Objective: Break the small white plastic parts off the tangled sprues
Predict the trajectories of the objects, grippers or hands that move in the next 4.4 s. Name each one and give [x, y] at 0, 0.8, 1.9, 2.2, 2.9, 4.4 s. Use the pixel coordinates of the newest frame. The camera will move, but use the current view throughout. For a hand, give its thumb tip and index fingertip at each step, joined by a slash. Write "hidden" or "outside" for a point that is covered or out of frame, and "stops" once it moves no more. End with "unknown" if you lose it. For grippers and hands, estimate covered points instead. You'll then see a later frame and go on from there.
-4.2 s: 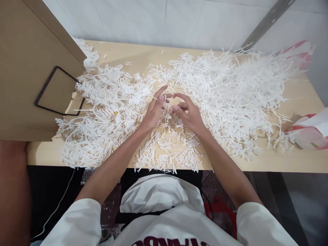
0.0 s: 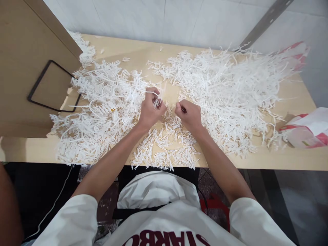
branched white plastic sprue: [156, 96] [163, 101] [158, 96] [158, 95] [161, 96] [159, 99]
left hand: [167, 104]/[161, 95] [169, 110]/[167, 99] [170, 101]/[159, 85] [170, 102]/[159, 85] [172, 103]/[161, 86] [168, 103]/[163, 90]
right hand: [176, 103]/[178, 110] [173, 112]/[177, 117] [179, 101]/[174, 110] [175, 103]/[171, 107] [173, 107]/[171, 110] [167, 112]/[172, 114]

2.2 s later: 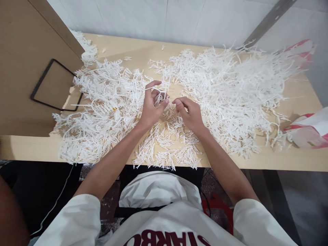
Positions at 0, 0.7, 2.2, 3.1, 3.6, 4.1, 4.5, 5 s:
branched white plastic sprue: [160, 94] [163, 95] [161, 98] [156, 91] [154, 93] [164, 97] stops
left hand: [172, 101]/[162, 84] [174, 102]/[164, 85] [170, 102]/[165, 89] [164, 94]/[155, 81] [164, 95]/[159, 87] [162, 93]/[164, 84] [162, 92]/[164, 81] [172, 100]/[168, 84]
right hand: [178, 102]/[173, 106] [175, 106]/[173, 110] [169, 111]/[173, 113] [170, 107]/[167, 103] [169, 117]/[176, 124] [188, 101]/[184, 111] [169, 107]/[166, 108] [168, 107]/[173, 113]

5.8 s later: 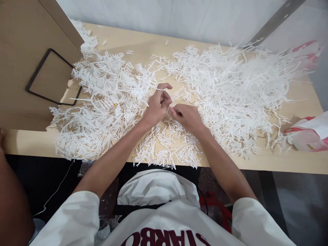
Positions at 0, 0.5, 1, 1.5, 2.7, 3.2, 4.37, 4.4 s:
branched white plastic sprue: [165, 95] [168, 96] [171, 99] [167, 96] [167, 99] [167, 94] [164, 90] [164, 90]
left hand: [169, 101]/[173, 90] [173, 101]/[171, 87] [175, 106]/[176, 90] [171, 103]/[171, 90] [174, 109]/[172, 99] [176, 100]/[168, 90] [174, 96]/[164, 86] [174, 97]/[164, 86]
right hand: [171, 109]/[178, 116] [174, 104]/[174, 102] [176, 104]/[179, 110] [178, 104]/[176, 104] [179, 107]/[184, 114] [177, 103]/[174, 106] [171, 107]/[170, 104] [171, 107]/[170, 105]

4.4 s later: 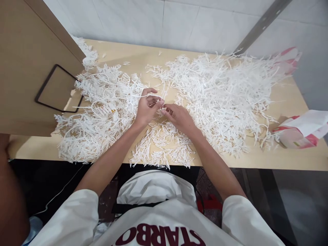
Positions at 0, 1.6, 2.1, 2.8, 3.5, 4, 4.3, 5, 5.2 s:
branched white plastic sprue: [156, 97] [159, 110] [156, 100] [148, 102] [157, 105] [155, 109] [153, 101] [149, 105] [146, 92]
right hand: [163, 112]/[162, 110] [169, 112]/[171, 120] [165, 109]/[165, 111] [168, 114]/[167, 120] [167, 111]/[169, 118] [166, 112]/[168, 118] [166, 111]/[166, 115] [169, 117]/[170, 121] [168, 111]/[165, 110]

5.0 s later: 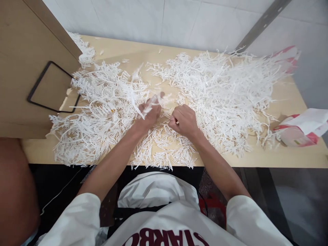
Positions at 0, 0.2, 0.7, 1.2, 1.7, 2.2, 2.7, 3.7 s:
branched white plastic sprue: [150, 104] [146, 90] [154, 99] [159, 108] [164, 105] [165, 105] [164, 104] hidden
left hand: [161, 103]/[163, 98] [159, 96]/[153, 87] [167, 104]/[163, 96] [165, 111]/[171, 107] [170, 112]/[175, 106] [154, 89]/[152, 82] [151, 90]/[149, 81] [139, 94]/[130, 84]
right hand: [171, 116]/[172, 121] [170, 110]/[167, 110] [166, 111]/[170, 118] [175, 105]/[174, 99] [176, 105]/[175, 100] [179, 97]/[182, 88] [196, 89]/[179, 87] [248, 94]/[264, 88]

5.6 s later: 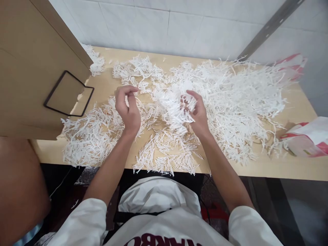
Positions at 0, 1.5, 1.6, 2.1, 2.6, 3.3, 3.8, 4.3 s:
tangled clump of white sprues: [174, 107] [169, 91] [169, 91] [169, 91] hidden hidden hidden hidden
small white plastic sprig: hidden [174, 110] [182, 107] [175, 111] [175, 113] [173, 114] [174, 111] [174, 116]
left hand: [139, 94]/[146, 92] [172, 113]/[171, 109] [175, 116]/[173, 109] [172, 115]/[171, 115] [175, 116]/[175, 112] [173, 117]/[171, 118] [172, 114]/[174, 111] [174, 118]/[173, 117]
right hand: [185, 105]/[188, 92] [180, 111]/[177, 106] [180, 109]/[178, 105] [176, 112]/[175, 109] [175, 115]/[175, 113] [176, 114]/[180, 122] [176, 114]/[172, 109] [177, 115]/[179, 120]

